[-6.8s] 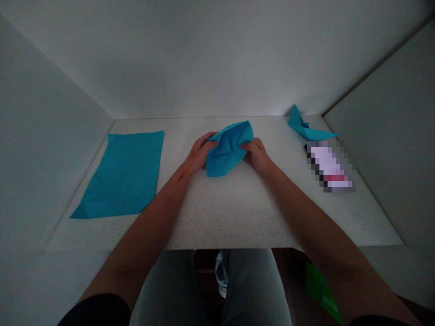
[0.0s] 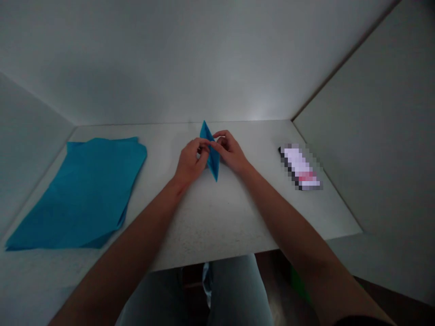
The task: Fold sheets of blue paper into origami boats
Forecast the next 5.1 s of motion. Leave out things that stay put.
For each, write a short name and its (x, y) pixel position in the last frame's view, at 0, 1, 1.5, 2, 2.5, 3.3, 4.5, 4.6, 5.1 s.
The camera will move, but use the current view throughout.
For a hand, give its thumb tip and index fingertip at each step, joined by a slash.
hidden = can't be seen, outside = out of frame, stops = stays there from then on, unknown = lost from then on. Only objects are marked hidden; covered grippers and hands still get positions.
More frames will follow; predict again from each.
blue origami paper: (211, 151) (208, 152) (207, 155) (207, 150) (214, 144) (207, 142) (209, 143) (209, 143) (208, 151)
left hand: (206, 149)/(211, 145) (200, 138)/(201, 138) (204, 136)/(202, 139) (186, 130)/(190, 135) (210, 142)/(199, 132) (194, 130)/(197, 136) (197, 131)/(192, 145) (200, 134)/(196, 145) (201, 137)/(200, 143)
right hand: (210, 142)/(213, 139) (212, 143)/(214, 141) (209, 148)/(210, 144) (214, 142)/(215, 142) (221, 138)/(223, 134) (215, 146)/(220, 131) (217, 141)/(216, 139) (213, 143)/(214, 140) (208, 145)/(212, 148)

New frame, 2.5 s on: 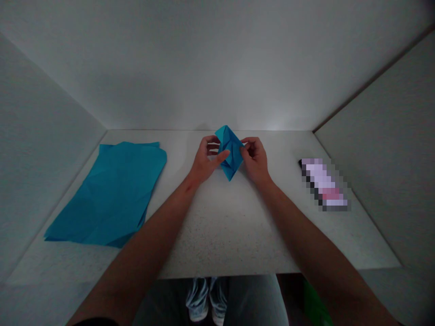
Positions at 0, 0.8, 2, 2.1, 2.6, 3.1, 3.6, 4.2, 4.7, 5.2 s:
blue origami paper: (230, 152) (223, 149) (225, 151) (225, 151) (224, 158) (234, 153) (229, 149) (244, 150) (249, 145) (241, 134)
left hand: (229, 152)/(217, 141) (213, 138)/(214, 144) (218, 140)/(210, 153) (221, 143)/(214, 153) (221, 146)/(219, 151) (232, 159)/(229, 142) (220, 146)/(218, 134) (246, 183)/(229, 135) (232, 168)/(237, 140) (225, 150)/(224, 138)
right hand: (239, 147)/(241, 143) (232, 155)/(238, 141) (235, 150)/(234, 148) (230, 152)/(231, 149) (226, 153)/(229, 157) (230, 154)/(236, 156) (236, 153)/(240, 156) (238, 155)/(241, 159) (242, 148)/(242, 153) (239, 145)/(243, 152)

